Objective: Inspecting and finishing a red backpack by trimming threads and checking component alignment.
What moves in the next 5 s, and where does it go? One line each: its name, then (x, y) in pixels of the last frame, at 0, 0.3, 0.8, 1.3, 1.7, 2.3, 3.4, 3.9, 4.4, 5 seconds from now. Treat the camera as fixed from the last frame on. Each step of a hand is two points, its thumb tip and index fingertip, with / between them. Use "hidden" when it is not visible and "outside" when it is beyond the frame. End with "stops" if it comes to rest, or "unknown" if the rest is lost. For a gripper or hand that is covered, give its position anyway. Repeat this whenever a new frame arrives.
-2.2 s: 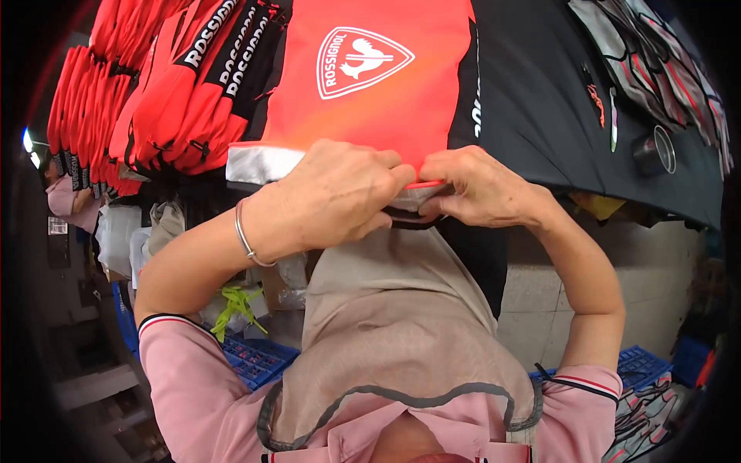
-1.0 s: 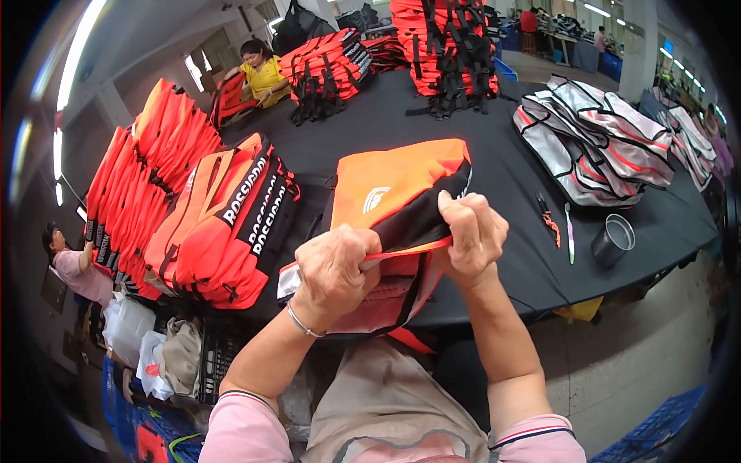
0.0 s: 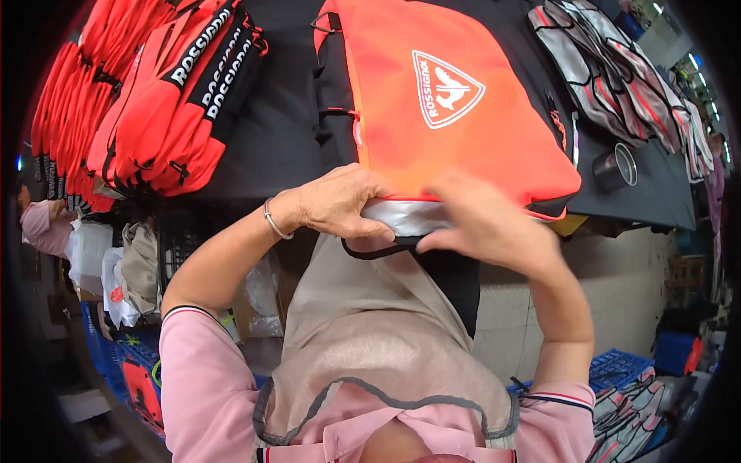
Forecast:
red Rossignol backpack: (434, 122) (438, 113) (407, 109) (481, 63) (463, 51) (447, 51) (394, 84) (347, 36) (367, 153) (375, 177)
left hand: (382, 242)/(383, 212) (369, 219)/(378, 203) (427, 258)/(422, 205) outside outside (379, 48)/(358, 25) (240, 52)/(201, 29) unknown
right hand: (441, 240)/(441, 191) (425, 237)/(430, 215) (503, 231)/(502, 176) (534, 2)/outside (541, 2)/(546, 0) (524, 15)/(543, 33) (539, 91)/(561, 67) outside (484, 48)/(474, 54) (453, 70)/(453, 65)

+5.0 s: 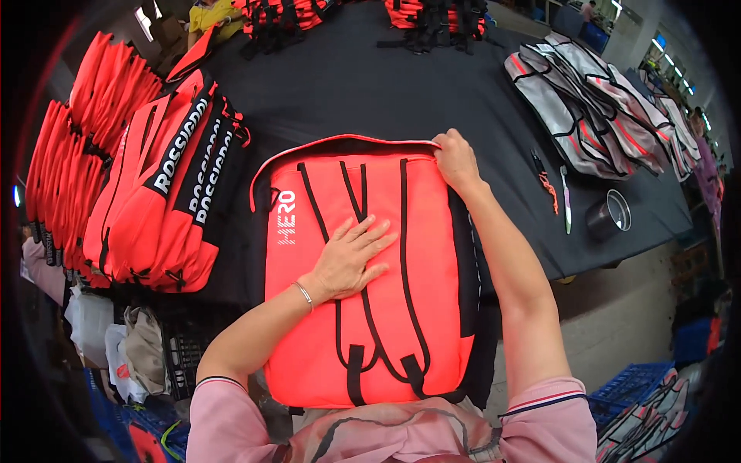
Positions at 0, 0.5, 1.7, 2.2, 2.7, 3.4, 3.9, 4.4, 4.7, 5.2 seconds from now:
red Rossignol backpack: (368, 275) (376, 280) (381, 365) (393, 343) (403, 342) (390, 321) (375, 258) (343, 323) (324, 411) (324, 347)
left hand: (376, 255)/(386, 229) (418, 174)/(422, 108) (403, 367)/(383, 317) (428, 348)/(420, 354) (433, 371)/(434, 321) (407, 302)/(411, 247) (277, 148)/(277, 139) (278, 236)/(272, 223) (287, 429)/(271, 387) (296, 309)/(352, 225)
right hand: (433, 149)/(432, 143) (462, 161)/(462, 133) (453, 271)/(445, 314) (418, 267)/(436, 289) (400, 249)/(424, 279) (417, 196)/(416, 230) (515, 129)/(515, 132) (334, 214)/(308, 198) (339, 439)/(350, 409) (312, 181)/(336, 216)

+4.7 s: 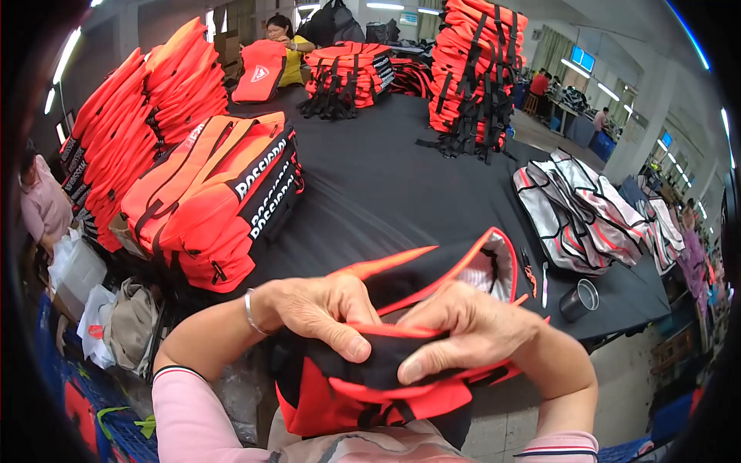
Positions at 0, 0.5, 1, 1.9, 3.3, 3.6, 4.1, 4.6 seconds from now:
red Rossignol backpack: (388, 353) (390, 318) (379, 324) (381, 317) (392, 328) (388, 324) (384, 336) (392, 328)
red and black thread snips: (529, 274) (529, 274) (529, 274) (529, 274) (529, 274) (529, 274) (529, 274) (523, 255)
left hand: (366, 357)/(337, 347) (399, 277)/(425, 250) (367, 247)/(385, 245) (344, 247)/(329, 240) (352, 268)/(371, 246) (383, 193)/(375, 196) (361, 205)/(354, 197) (412, 243)/(407, 228)
right hand: (399, 369)/(401, 358) (413, 222)/(412, 246) (398, 226)/(409, 248) (430, 263)/(429, 253) (433, 276)/(419, 260) (430, 193)/(439, 193) (417, 216)/(425, 214) (521, 259)/(527, 258)

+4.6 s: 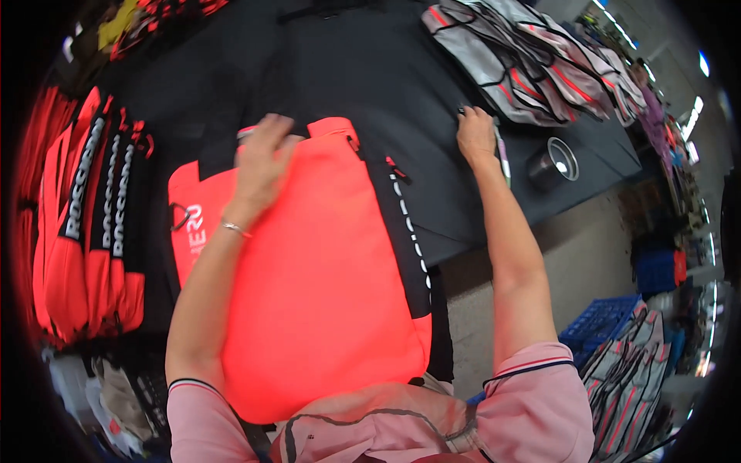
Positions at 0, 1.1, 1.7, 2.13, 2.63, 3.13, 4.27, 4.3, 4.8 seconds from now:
red Rossignol backpack: (315, 266) (304, 295) stops
red and black thread snips: (463, 113) (381, 161) (386, 166) (386, 166) (390, 163) (389, 170) (399, 170) stops
left hand: (296, 145)/(285, 126) (343, 229)/(332, 229) (329, 207)/(315, 218) (339, 210)/(336, 210) (328, 220)/(319, 206) (293, 265)/(288, 246) (225, 247)/(222, 255) (226, 246)/(223, 254) (231, 231)/(229, 226)
right hand: (462, 117)/(469, 114) (364, 171)/(379, 176) (366, 176)/(377, 181) (365, 174)/(378, 179) (370, 171)/(382, 176) (370, 176)/(386, 181) (377, 177)/(389, 178) stops

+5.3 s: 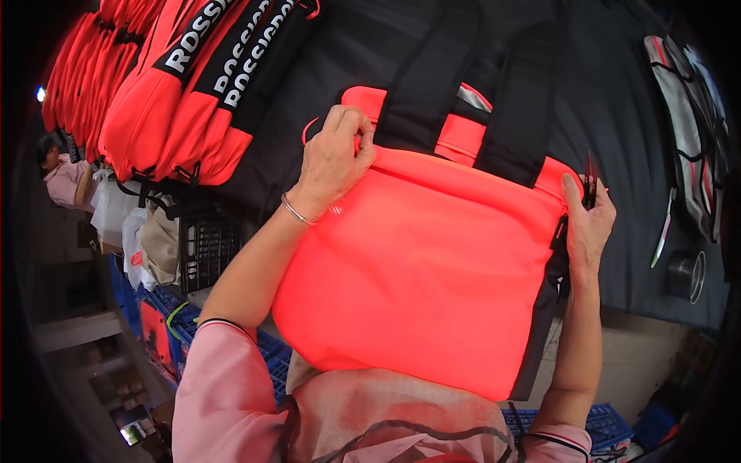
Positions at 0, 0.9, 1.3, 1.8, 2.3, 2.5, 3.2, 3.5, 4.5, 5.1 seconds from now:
red Rossignol backpack: (428, 252) (425, 253) (421, 268) (417, 270) (415, 268) (420, 267) (406, 260) (401, 260) (414, 264) (405, 259)
red and black thread snips: (589, 183) (587, 180) (584, 197) (587, 199) (562, 127) (428, 120) (374, 147) (392, 136) (472, 248) (481, 245)
left hand: (367, 135)/(366, 131) (358, 124)/(355, 118) (366, 167)/(365, 145) (364, 148)/(358, 151) (358, 152)/(357, 149) (357, 153)/(355, 149) unknown
right hand: (567, 174)/(574, 183) (565, 173)/(572, 179) (560, 189)/(568, 192) (562, 191)/(569, 194) (547, 137)/(553, 119) (426, 127)/(442, 114) (378, 153)/(391, 142) (398, 139)/(413, 126) (477, 242)/(478, 227) (479, 242)/(480, 224)

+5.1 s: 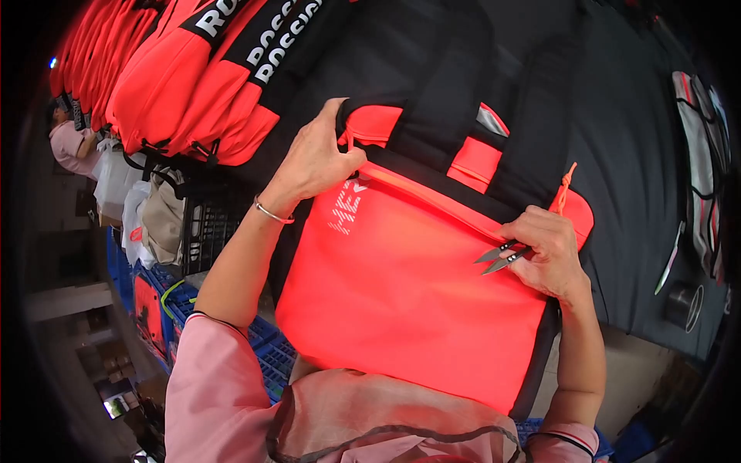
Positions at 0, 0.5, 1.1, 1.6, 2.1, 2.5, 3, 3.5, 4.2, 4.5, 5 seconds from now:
red Rossignol backpack: (428, 264) (406, 257) (429, 244) (439, 258) (408, 279) (397, 280) (398, 279) (395, 281) (421, 289) (433, 293) (433, 294)
red and black thread snips: (504, 256) (541, 220) (591, 194) (587, 207) (448, 157) (417, 155) (426, 149) (400, 111) (510, 110) (533, 103) (536, 98)
left hand: (357, 148)/(347, 109) (339, 110)/(361, 120) (376, 150)/(364, 118) (364, 177)/(360, 164) (373, 187)/(373, 180) (376, 196)/(379, 184) (378, 200)/(382, 184) (374, 198)/(374, 179) (358, 279)/(346, 246) (349, 307)/(354, 247) (356, 283)/(335, 250)
right hand: (502, 253)/(506, 235) (520, 218)/(524, 219) (570, 182)/(579, 200) (566, 200)/(573, 204) (444, 173)/(458, 146) (423, 162)/(435, 145) (430, 159)/(445, 140) (384, 137)/(406, 85) (485, 126)/(486, 118) (505, 115)/(506, 110) (510, 107)/(511, 105)

